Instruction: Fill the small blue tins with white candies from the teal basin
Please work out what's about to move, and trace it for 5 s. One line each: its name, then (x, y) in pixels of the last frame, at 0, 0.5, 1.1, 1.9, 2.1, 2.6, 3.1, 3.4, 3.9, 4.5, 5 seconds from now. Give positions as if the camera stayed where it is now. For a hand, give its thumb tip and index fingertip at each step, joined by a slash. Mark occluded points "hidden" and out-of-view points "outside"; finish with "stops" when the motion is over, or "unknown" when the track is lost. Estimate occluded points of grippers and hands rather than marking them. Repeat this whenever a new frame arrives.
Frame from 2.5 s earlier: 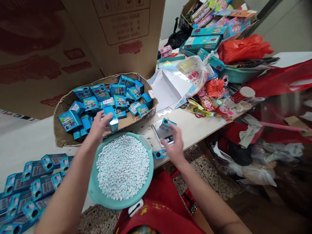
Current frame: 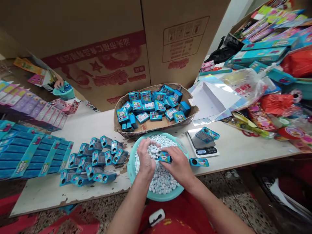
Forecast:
small blue tin: (164, 158) (162, 159) (162, 158) (176, 155) (182, 155) (176, 154) (165, 156) (167, 155) (169, 155) (168, 156) (172, 156)
handful of white candies: (153, 151) (151, 152) (150, 153) hidden hidden hidden (156, 148) (157, 148) (161, 149) (162, 148) (165, 146)
left hand: (150, 138)/(151, 142) (148, 138)/(149, 140) (147, 138)/(150, 147) (148, 135)/(152, 139) (164, 144)/(162, 140) (158, 145)/(158, 150) (152, 138)/(151, 142) (152, 135)/(153, 142) (155, 135)/(155, 141) (159, 135)/(158, 142) (168, 136)/(166, 142)
right hand: (161, 160)/(160, 151) (159, 162)/(160, 153) (157, 161)/(160, 152) (170, 158)/(174, 149) (177, 157)/(181, 148) (173, 157)/(176, 150) (163, 160)/(164, 153) (164, 159)/(166, 152) (165, 158)/(167, 151) (164, 158)/(167, 151) (168, 160)/(171, 152)

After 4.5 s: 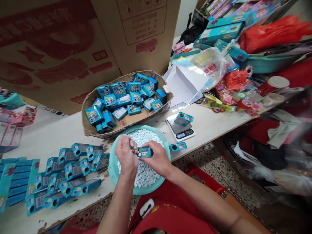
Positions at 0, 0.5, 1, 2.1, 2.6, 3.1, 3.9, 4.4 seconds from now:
small blue tin: (144, 153) (147, 152) (180, 145) (214, 140) (215, 140) (213, 142) (217, 143) (218, 144)
handful of white candies: (134, 148) (139, 143) (143, 139) hidden (176, 105) hidden hidden hidden
left hand: (127, 134)/(129, 142) (139, 133)/(139, 139) (142, 128)/(144, 134) (185, 94)/(185, 102) (174, 98)/(174, 105) (161, 135)/(158, 137) (184, 112)/(190, 112) (156, 131)/(153, 131)
right hand: (141, 156)/(142, 148) (144, 157)/(146, 148) (177, 150)/(181, 141) (211, 138)/(215, 137) (213, 139)/(218, 137) (211, 140)/(215, 137) (215, 141)/(218, 139) (216, 141)/(220, 139)

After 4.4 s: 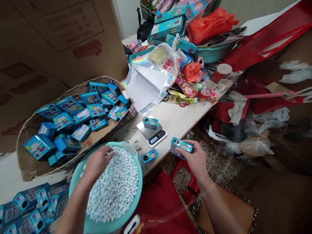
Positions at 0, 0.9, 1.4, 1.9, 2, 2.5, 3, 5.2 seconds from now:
small blue tin: (151, 124) (151, 124) (151, 124) (151, 124) (151, 124) (151, 124) (151, 124) outside
left hand: (117, 152)/(116, 151) (113, 154)/(113, 157) (144, 121)/(146, 121) (145, 118)/(148, 117) (145, 118)/(145, 117) (134, 131)/(133, 131) (144, 121)/(148, 121) outside

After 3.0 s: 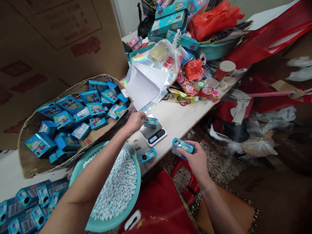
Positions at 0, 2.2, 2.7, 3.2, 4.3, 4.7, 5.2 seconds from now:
small blue tin: (151, 123) outside outside outside stops
small blue tin: (182, 149) hidden hidden (116, 163) (106, 180) (106, 185) (111, 173)
handful of white candies: hidden hidden hidden hidden (58, 204) (55, 214) hidden
left hand: (143, 120)/(147, 120) outside unknown

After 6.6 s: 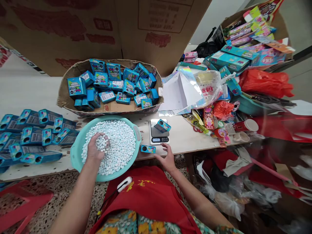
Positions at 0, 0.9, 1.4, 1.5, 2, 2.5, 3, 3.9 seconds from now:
small blue tin: (148, 150) (114, 144) (113, 145) (114, 144) (111, 137) (119, 134) (116, 133) (106, 143)
handful of white candies: hidden (92, 144) (96, 144) (97, 143) (93, 135) hidden hidden (88, 139)
right hand: (156, 153)/(161, 143) (105, 151)/(111, 140) (105, 152)/(110, 141) (104, 151)/(110, 140) (104, 145)/(109, 134) (115, 140)/(121, 129) (114, 138)/(120, 129) (101, 150)/(105, 139)

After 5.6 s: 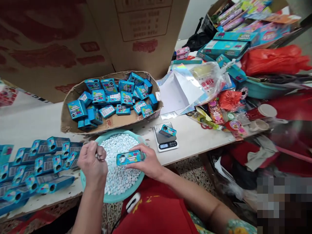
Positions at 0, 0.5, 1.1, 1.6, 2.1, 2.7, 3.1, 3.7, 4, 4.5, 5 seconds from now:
small blue tin: (168, 131) (168, 131) (164, 130) (127, 156) (140, 150) (167, 131) (168, 131) (168, 131) (168, 131) (158, 135) (128, 154)
small blue tin: (129, 158) (161, 157) (157, 157) (157, 157) (157, 157) (157, 157) (157, 157) (157, 157) (157, 157) (157, 157) hidden
handful of white candies: hidden hidden (106, 161) (102, 161) hidden hidden hidden (113, 158) hidden hidden hidden
left hand: (101, 142)/(100, 147) (121, 146)/(120, 152) (104, 149)/(106, 156) (91, 147)/(100, 157) (96, 146)/(103, 155) (121, 152)/(120, 151) (114, 152)/(115, 153) (113, 155)/(113, 153) (124, 154)/(122, 151) (124, 155)/(122, 152) (115, 160)/(121, 154)
right hand: (125, 168)/(130, 152) (160, 160)/(162, 154) (159, 135)/(163, 128) (124, 163)/(124, 153) (138, 157)/(140, 147) (171, 135)/(176, 127) (185, 138)/(188, 135) (182, 136)/(183, 134) (175, 136)/(178, 129) (157, 140)/(157, 131) (126, 161)/(124, 152)

